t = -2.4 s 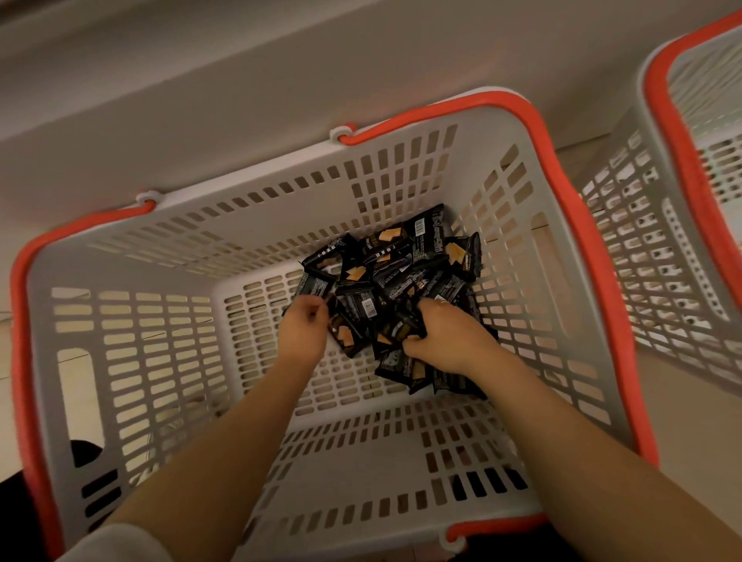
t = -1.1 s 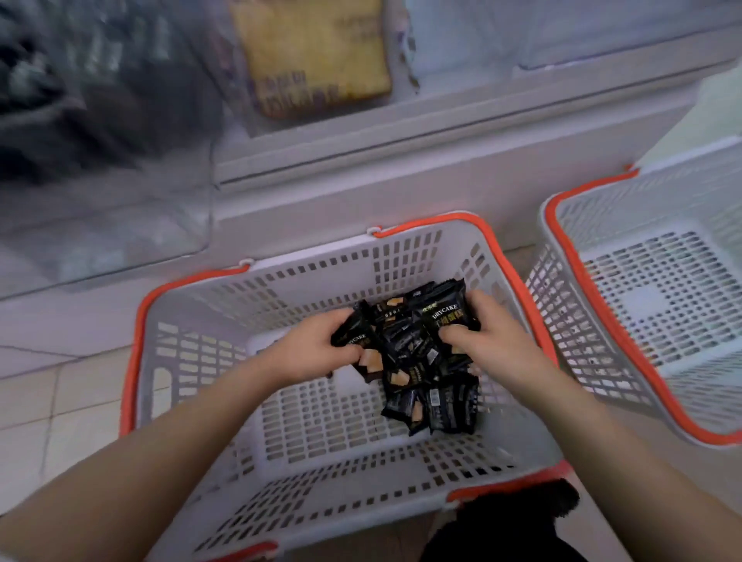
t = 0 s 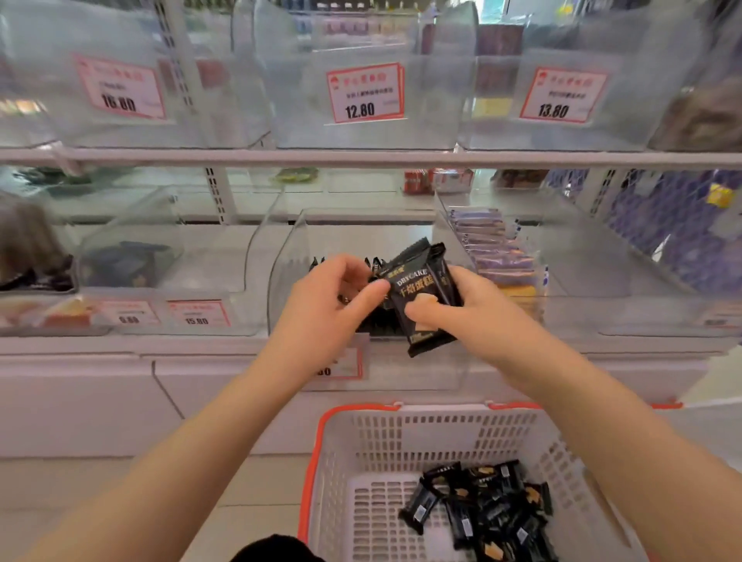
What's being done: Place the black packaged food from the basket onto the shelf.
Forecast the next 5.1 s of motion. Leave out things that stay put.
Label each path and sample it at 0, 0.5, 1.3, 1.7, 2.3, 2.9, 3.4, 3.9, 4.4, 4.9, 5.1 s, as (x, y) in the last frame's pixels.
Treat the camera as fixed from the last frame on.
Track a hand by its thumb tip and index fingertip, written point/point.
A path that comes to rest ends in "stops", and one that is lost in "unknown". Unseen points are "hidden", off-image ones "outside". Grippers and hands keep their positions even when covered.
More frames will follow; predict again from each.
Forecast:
bunch of black cake packets: (420, 295) (390, 335) (355, 323) (346, 325) (353, 326) (357, 327) stops
bunch of black cake packets: hidden hidden hidden hidden hidden hidden hidden hidden (498, 546) (511, 550) (511, 534)
left hand: (388, 284)/(376, 279) (352, 319)/(337, 330) (347, 342)/(342, 316) (328, 351)/(340, 319) (350, 347)/(343, 317) (348, 340)/(360, 317) (400, 315)/(410, 320) (479, 493)/(474, 491) (472, 561)/(464, 558) (500, 556)/(484, 526) (505, 561)/(482, 534)
right hand: (402, 301)/(405, 290) (369, 345)/(390, 331) (362, 351)/(376, 336) (352, 344)/(350, 323) (356, 342)/(366, 327) (359, 340)/(373, 327) (416, 300)/(418, 305) (533, 505)/(536, 510) outside/(527, 549) (528, 558)/(539, 560) (524, 523)/(528, 517)

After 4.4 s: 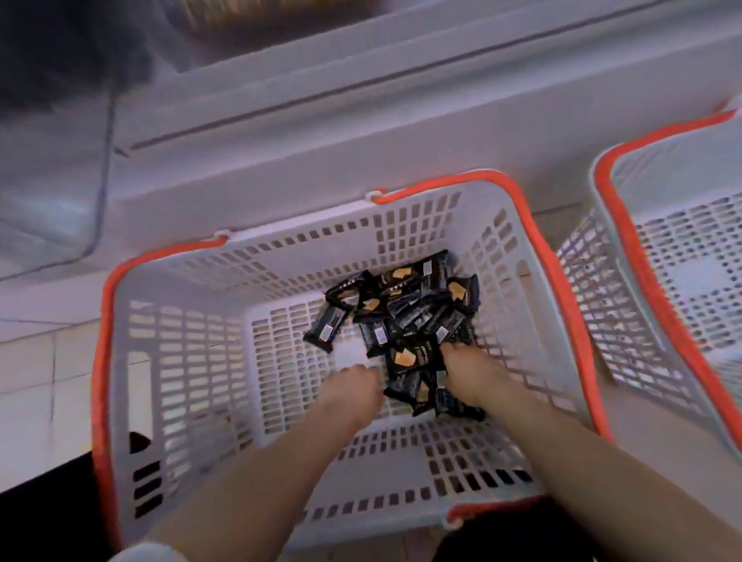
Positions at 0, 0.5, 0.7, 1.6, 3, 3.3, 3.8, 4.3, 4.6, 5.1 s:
bunch of black cake packets: (412, 357) (425, 359) (425, 347) (397, 349) (394, 333) outside hidden hidden hidden outside
left hand: (376, 382)/(373, 376) (416, 362)/(403, 334) (421, 367)/(401, 341) (382, 336)/(396, 334) (310, 353)/(315, 316) (52, 557)/(11, 439) unknown
right hand: (449, 368)/(446, 351) (441, 368)/(452, 369) (434, 341)/(440, 334) (400, 328)/(387, 334) (472, 348)/(429, 281) unknown

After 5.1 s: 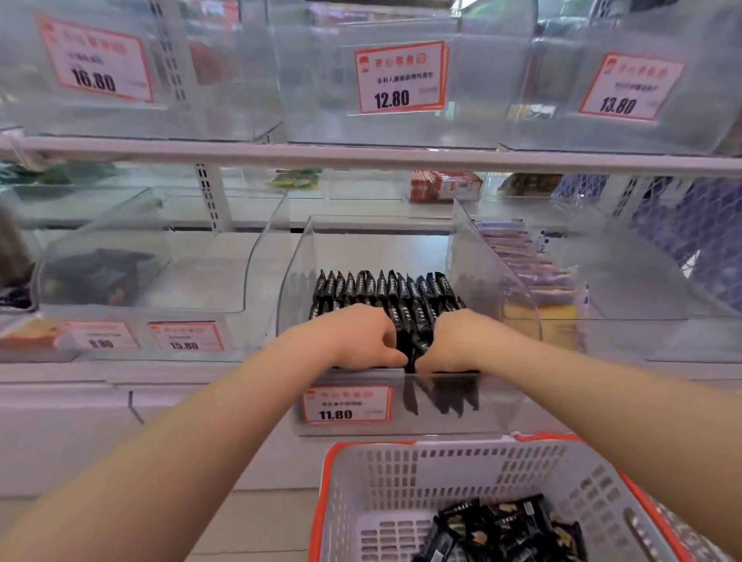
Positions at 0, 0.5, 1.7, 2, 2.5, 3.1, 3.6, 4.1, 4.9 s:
bunch of black cake packets: (444, 377) (424, 372) (424, 381) stops
bunch of black cake packets: hidden hidden hidden hidden (518, 514) (541, 520) (546, 536) (538, 538) outside
left hand: (407, 356)/(389, 352) (420, 382)/(394, 346) (511, 558)/(497, 535) outside (463, 543)/(464, 533) (507, 524)/(496, 498) (519, 559)/(507, 522) outside/(507, 495) outside/(472, 548)
right hand: (411, 364)/(440, 359) (424, 391)/(442, 380) (600, 527)/(597, 528) outside (540, 534)/(524, 495) (562, 517)/(558, 514) (560, 536)/(560, 532) (537, 545)/(543, 531) outside/(553, 525)

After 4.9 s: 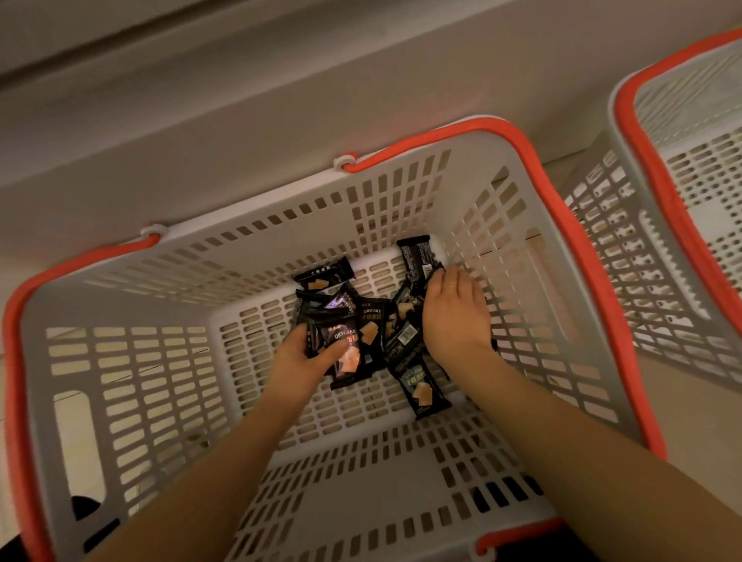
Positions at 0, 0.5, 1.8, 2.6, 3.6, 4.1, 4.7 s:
bunch of black cake packets: (337, 348) (355, 348) hidden hidden hidden hidden hidden
left hand: (345, 339)/(335, 321) (354, 335)/(349, 315) unknown
right hand: (435, 303)/(443, 260) (405, 330)/(421, 287) unknown

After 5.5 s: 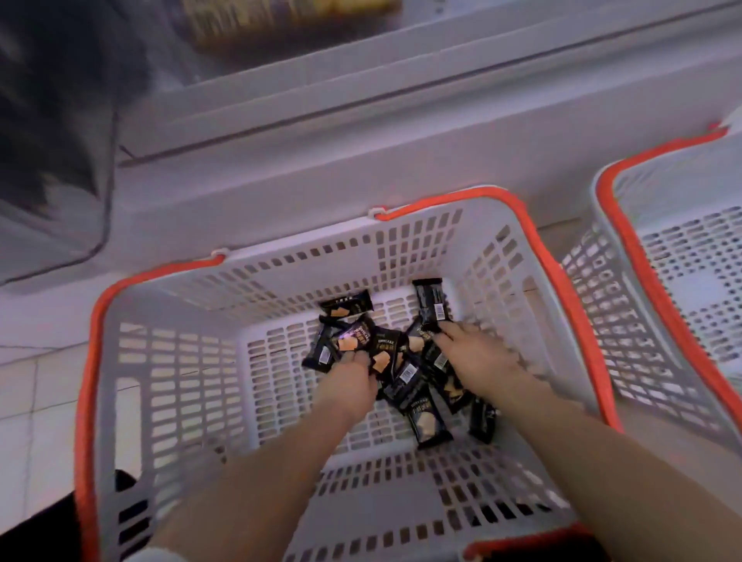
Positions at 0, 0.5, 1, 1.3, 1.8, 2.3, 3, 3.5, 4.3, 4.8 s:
bunch of black cake packets: hidden (412, 345) (415, 337) (423, 340) (445, 337) (516, 286) hidden hidden hidden hidden
single black cake packet: (405, 381) (405, 381) (405, 381) (404, 379) (402, 375) (389, 316) hidden hidden hidden hidden
left hand: (372, 369)/(366, 359) (395, 355)/(368, 340) (400, 352)/(379, 328) (400, 339)/(413, 325) (421, 387)/(389, 363) (405, 314)/(395, 296) unknown
right hand: (455, 368)/(432, 330) (445, 357)/(436, 332) (437, 324)/(423, 323) (425, 333)/(418, 328) (431, 339)/(435, 328) (487, 286)/(474, 255) unknown

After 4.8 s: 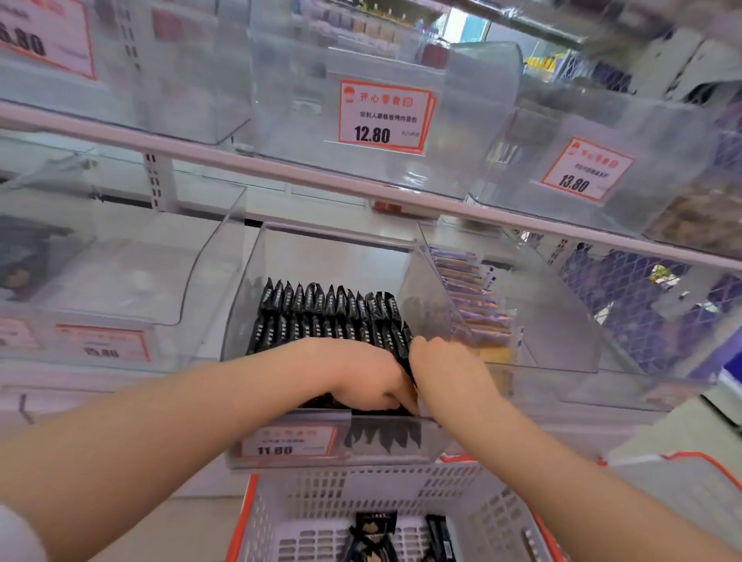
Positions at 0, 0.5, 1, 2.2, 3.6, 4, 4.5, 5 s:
bunch of black cake packets: hidden (353, 372) (331, 357) (291, 265) (292, 292) (292, 292) hidden hidden
single black cake packet: (410, 373) (411, 398) (429, 405) (429, 405) (429, 405) (429, 405) hidden hidden
left hand: (403, 394)/(426, 407) (356, 397)/(356, 341) (293, 394)/(313, 342) (241, 298)/(231, 267) (398, 478)/(398, 465) outside outside outside
right hand: (431, 361)/(419, 351) (413, 429)/(399, 377) (350, 358)/(367, 356) (297, 264)/(306, 274) (437, 459)/(435, 471) outside outside outside

